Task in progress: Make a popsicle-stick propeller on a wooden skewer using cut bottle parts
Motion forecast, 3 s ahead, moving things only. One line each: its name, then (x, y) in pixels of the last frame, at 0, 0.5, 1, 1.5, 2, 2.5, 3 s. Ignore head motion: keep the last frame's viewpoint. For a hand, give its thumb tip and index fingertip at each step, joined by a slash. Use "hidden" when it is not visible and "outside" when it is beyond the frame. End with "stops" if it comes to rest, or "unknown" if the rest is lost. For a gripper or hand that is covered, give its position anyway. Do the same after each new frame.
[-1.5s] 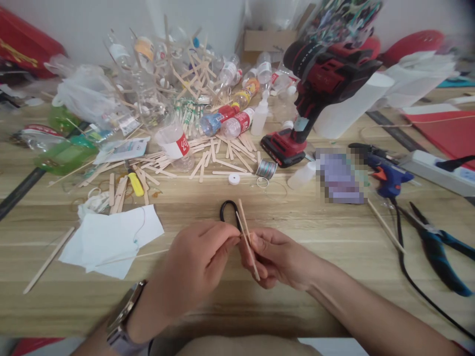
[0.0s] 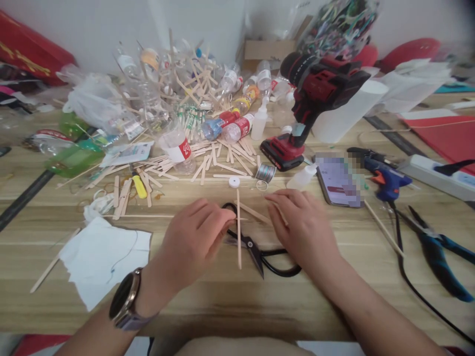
wooden skewer with popsicle-stick crosspiece: (238, 223) (166, 225) (161, 227) (211, 208) (227, 265) (235, 248) (231, 245)
glue bottle with yellow-green label: (301, 178) (301, 178) (301, 178) (305, 180) (279, 200) (296, 214) (288, 230)
left hand: (227, 219)/(234, 225) (146, 238)/(156, 237) (150, 228)/(156, 232) (197, 212)/(205, 216) (227, 259)/(220, 272) (238, 253)/(234, 262) (234, 246)/(231, 257)

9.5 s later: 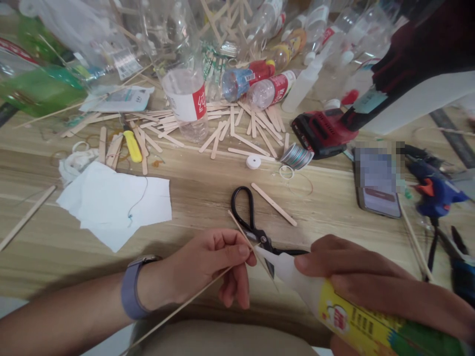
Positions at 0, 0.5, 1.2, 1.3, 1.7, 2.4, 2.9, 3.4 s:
glue bottle with yellow-green label: hidden (357, 318) (370, 320) (363, 320) (373, 323) (367, 320) (369, 321) (371, 321)

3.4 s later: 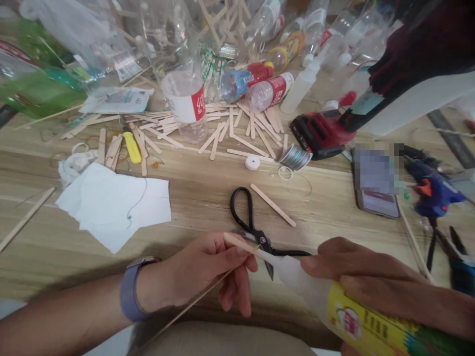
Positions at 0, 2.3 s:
glue bottle with yellow-green label: (367, 320) (352, 319)
left hand: (256, 243)/(253, 273) (258, 266)/(244, 273)
right hand: (326, 312)/(317, 282) (323, 297)/(310, 284)

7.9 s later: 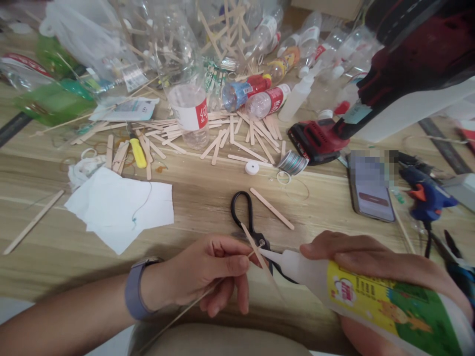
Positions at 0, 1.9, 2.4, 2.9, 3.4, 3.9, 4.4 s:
wooden skewer with popsicle-stick crosspiece: (256, 251) (253, 250) (253, 251) (253, 251) (254, 256) (257, 264) (255, 265)
glue bottle with yellow-green label: (375, 301) hidden hidden (374, 266) (352, 236) (319, 226) (314, 226)
left hand: (257, 260)/(259, 278) (256, 262)/(264, 273) (256, 262)/(263, 273) (256, 261)/(265, 274) (257, 267)/(267, 280) (259, 274)/(264, 289) (261, 274)/(258, 290)

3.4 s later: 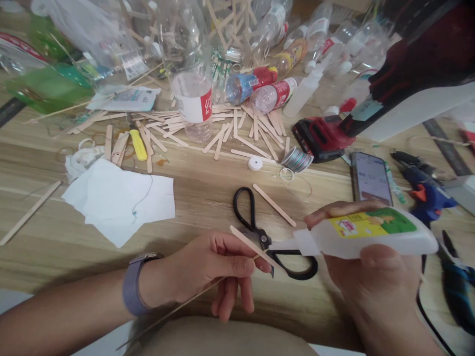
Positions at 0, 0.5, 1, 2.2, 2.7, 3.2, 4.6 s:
wooden skewer with popsicle-stick crosspiece: (258, 252) (260, 260) (259, 261) (264, 262) stops
glue bottle with yellow-green label: (364, 234) (328, 223) (321, 223) (358, 226) (347, 226) (337, 230) (353, 234)
left hand: (262, 263)/(270, 276) (264, 269)/(267, 285) (266, 269)/(261, 285) (265, 267)/(268, 287) (265, 267)/(268, 288) stops
right hand: (359, 245)/(347, 211) (326, 231)/(304, 213) (321, 227)/(298, 213) (361, 228)/(334, 209) (354, 233)/(325, 211) (348, 239)/(316, 215) (362, 243)/(327, 215)

